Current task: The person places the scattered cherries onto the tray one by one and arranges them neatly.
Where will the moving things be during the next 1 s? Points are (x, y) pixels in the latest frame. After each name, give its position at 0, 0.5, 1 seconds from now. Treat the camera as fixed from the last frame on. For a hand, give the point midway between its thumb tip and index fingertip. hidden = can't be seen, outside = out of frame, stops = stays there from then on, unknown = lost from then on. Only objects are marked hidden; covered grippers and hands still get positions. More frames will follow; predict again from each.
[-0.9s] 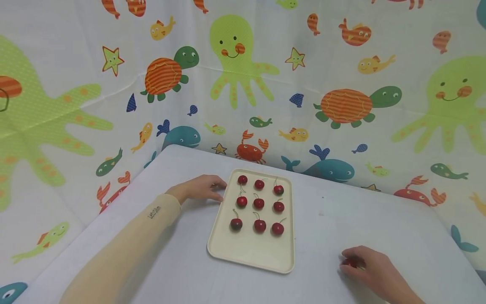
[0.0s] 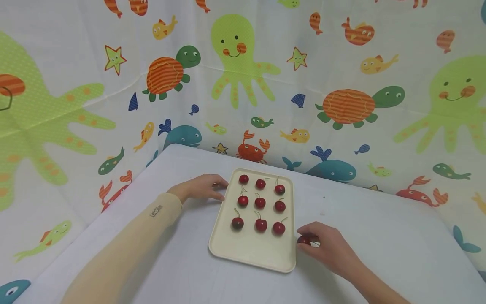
dark red cherry: (304, 241) (276, 243) (260, 248)
right hand: (293, 242) (265, 245) (247, 252)

